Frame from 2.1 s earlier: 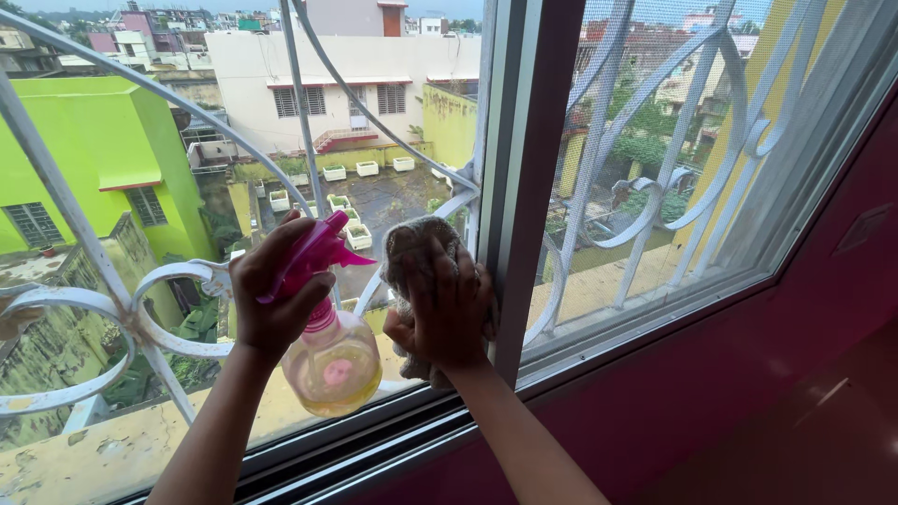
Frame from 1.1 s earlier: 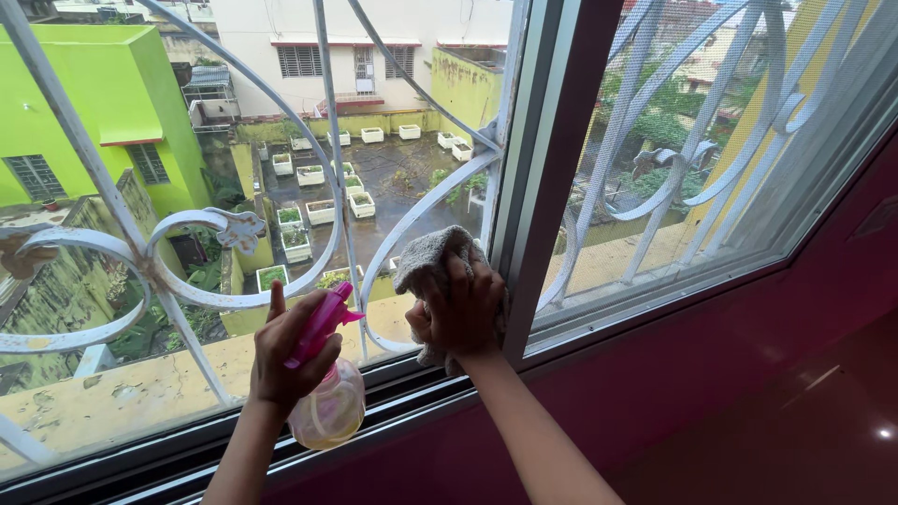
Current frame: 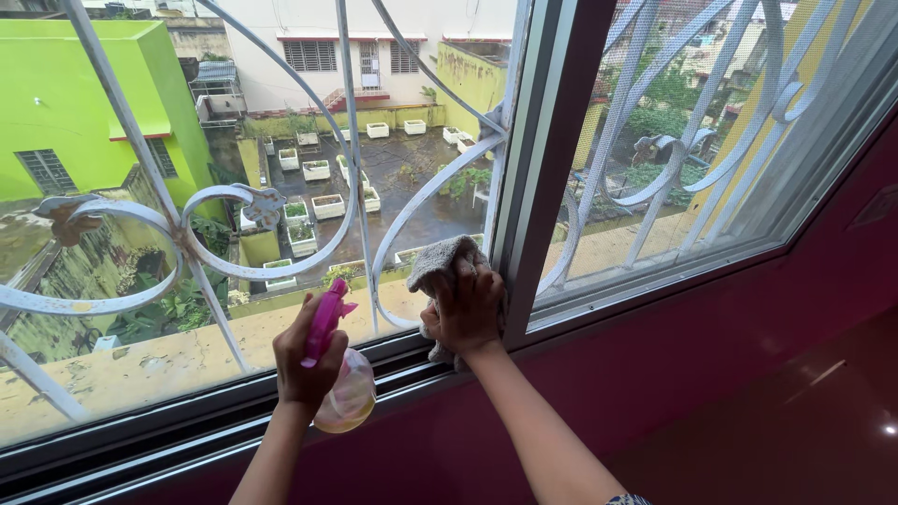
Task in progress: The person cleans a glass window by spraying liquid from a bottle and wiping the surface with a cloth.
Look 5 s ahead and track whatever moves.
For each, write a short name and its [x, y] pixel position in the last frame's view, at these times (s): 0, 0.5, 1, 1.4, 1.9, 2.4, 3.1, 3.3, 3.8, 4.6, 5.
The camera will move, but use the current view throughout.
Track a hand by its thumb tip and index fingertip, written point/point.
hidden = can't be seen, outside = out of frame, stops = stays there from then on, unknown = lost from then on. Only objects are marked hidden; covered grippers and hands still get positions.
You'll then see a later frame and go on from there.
grey cleaning cloth: [452, 289] [450, 300] [451, 288] [448, 306] [447, 319] [430, 288] [438, 320] [441, 322] [445, 321] [450, 347] [446, 351]
right hand: [437, 303]/[432, 271] [438, 316]/[436, 287] [440, 290]/[461, 256] [439, 306]/[467, 270] [444, 325]/[450, 284] [418, 305]/[410, 275] [419, 345]/[400, 316] [430, 344]/[412, 313] [437, 310]/[464, 268] [442, 325]/[464, 283] [426, 343]/[436, 318]

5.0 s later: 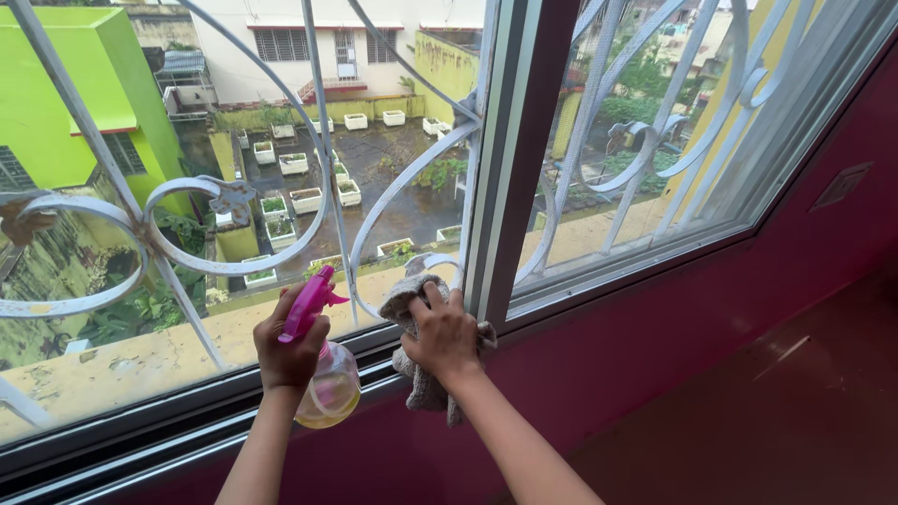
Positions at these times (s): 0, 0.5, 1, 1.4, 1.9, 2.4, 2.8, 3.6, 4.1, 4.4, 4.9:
grey cleaning cloth: [428, 341] [434, 351] [425, 337] [414, 344] [425, 358] [452, 359] [454, 365] [439, 325] [427, 334] [425, 340] [452, 309]
right hand: [408, 334]/[418, 309] [418, 338]/[416, 314] [410, 333]/[397, 305] [396, 346]/[392, 319] [407, 346]/[395, 316] [432, 332]/[448, 300] [435, 333]/[451, 309] [419, 317]/[425, 276] [410, 328]/[413, 286] [421, 340]/[405, 305] [443, 294]/[460, 233]

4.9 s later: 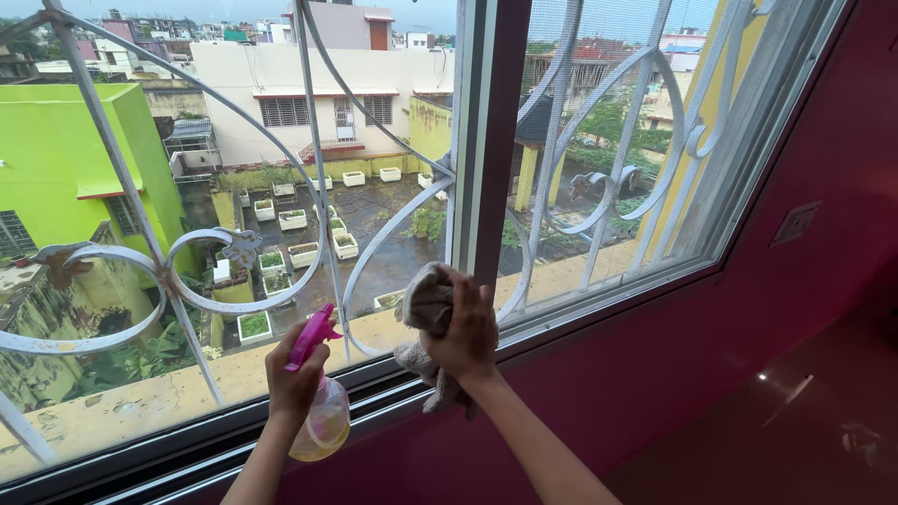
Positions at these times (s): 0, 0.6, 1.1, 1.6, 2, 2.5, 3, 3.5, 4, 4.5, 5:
spray bottle with pink trigger: [319, 393] [388, 335] [305, 357] [196, 405] [73, 467] outside outside outside outside [251, 391] [391, 330]
grey cleaning cloth: [436, 337] [480, 324] [469, 320] [399, 339] [295, 379] [73, 451] outside outside outside [335, 343] [468, 283]
sliding mesh window screen: [626, 157] [639, 141] [633, 134] [563, 135] [474, 135] [357, 141] [272, 163] [231, 167] [214, 172] stops
left hand: [320, 347]/[319, 319] [394, 279]/[394, 238] [300, 299]/[300, 259] [183, 336]/[182, 290] [56, 386]/[58, 327] outside outside outside outside [251, 323]/[251, 278] [395, 277]/[396, 235]
right hand: [428, 324]/[441, 269] [472, 304]/[507, 223] [464, 297]/[473, 230] [385, 315]/[385, 250] [266, 354]/[256, 281] [10, 438]/outside outside outside outside [307, 319]/[323, 244] [472, 257]/[483, 213]

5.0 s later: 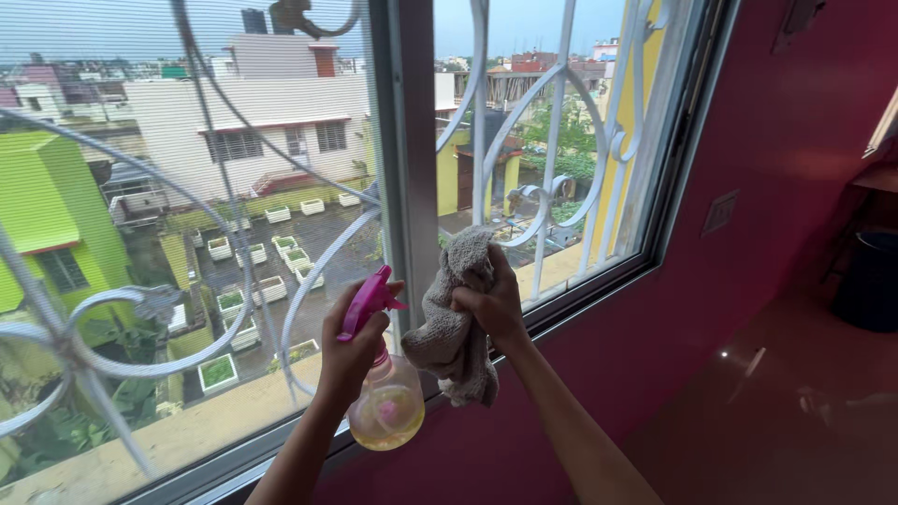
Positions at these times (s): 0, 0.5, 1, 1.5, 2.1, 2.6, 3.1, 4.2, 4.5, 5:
spray bottle with pink trigger: [380, 370] [443, 338] [500, 298] [571, 249] [651, 211] [701, 200] [725, 166] [748, 105] [757, 104] [750, 113]
grey cleaning cloth: [455, 320] [503, 295] [553, 288] [605, 250] [656, 241] [679, 237] [729, 171] [774, 93] stops
left hand: [382, 318]/[382, 278] [448, 295]/[433, 265] [507, 253]/[499, 230] [575, 210]/[571, 185] [656, 170]/[651, 148] [711, 170]/[696, 141] [732, 147]/[738, 118] [779, 64]/[776, 48] [786, 68]/[779, 51] [778, 73]/[769, 61]
right hand: [457, 294]/[465, 252] [502, 274]/[519, 230] [555, 264]/[556, 236] [610, 227]/[610, 204] [656, 226]/[672, 203] [693, 233]/[662, 242] [719, 165]/[749, 149] [740, 94]/[768, 60] [738, 96]/[765, 65] [738, 95]/[762, 72]

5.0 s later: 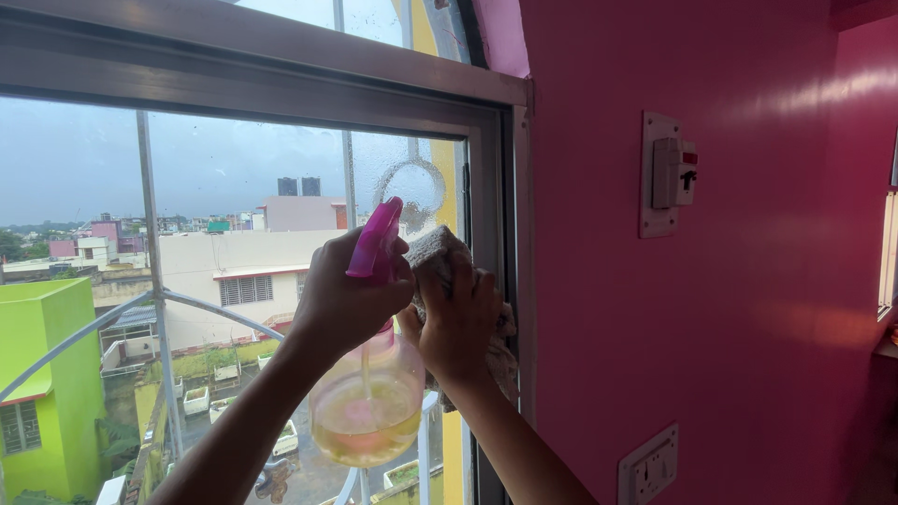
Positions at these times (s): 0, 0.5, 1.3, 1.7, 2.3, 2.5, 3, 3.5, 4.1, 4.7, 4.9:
spray bottle with pink trigger: [368, 353] [337, 336] [306, 341] [307, 340] [310, 341] [309, 342] [310, 342] [312, 339] [311, 342] [314, 340] [317, 338]
grey cleaning cloth: [452, 306] [441, 309] [440, 207] [443, 236] [446, 242] [446, 212] [450, 230] [454, 283] [463, 206] [461, 262] [462, 284]
left hand: [404, 281]/[398, 258] [367, 273]/[367, 201] [308, 285]/[329, 202] [310, 291]/[326, 208] stops
right hand: [404, 302]/[422, 268] [406, 308]/[422, 269] [422, 184]/[434, 138] [425, 213]/[438, 168] [426, 209]/[437, 167] [432, 179]/[449, 135] [435, 196]/[456, 160] [438, 254]/[456, 219] [448, 171]/[463, 138] [447, 232]/[460, 197] [447, 254]/[460, 222]

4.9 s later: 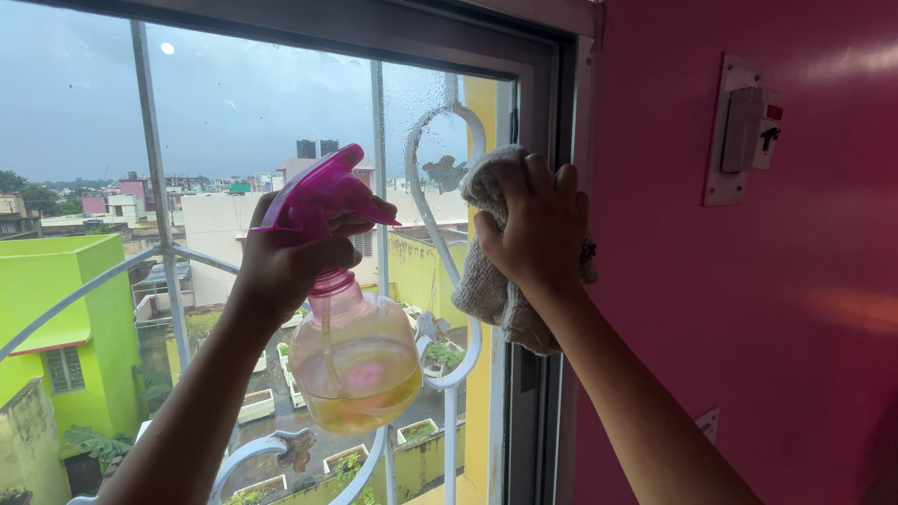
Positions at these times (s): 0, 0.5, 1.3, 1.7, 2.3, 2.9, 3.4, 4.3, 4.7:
grey cleaning cloth: [505, 252] [511, 229] [502, 214] [502, 253] [497, 157] [496, 216] [505, 208] [502, 208] [502, 247]
right hand: [489, 217]/[506, 181] [495, 193]/[512, 149] [476, 185]/[485, 138] [473, 224]/[481, 183] [461, 128]/[464, 84] [461, 207]/[458, 156] [474, 197]/[470, 145] [461, 206]/[445, 154] [463, 249]/[448, 195]

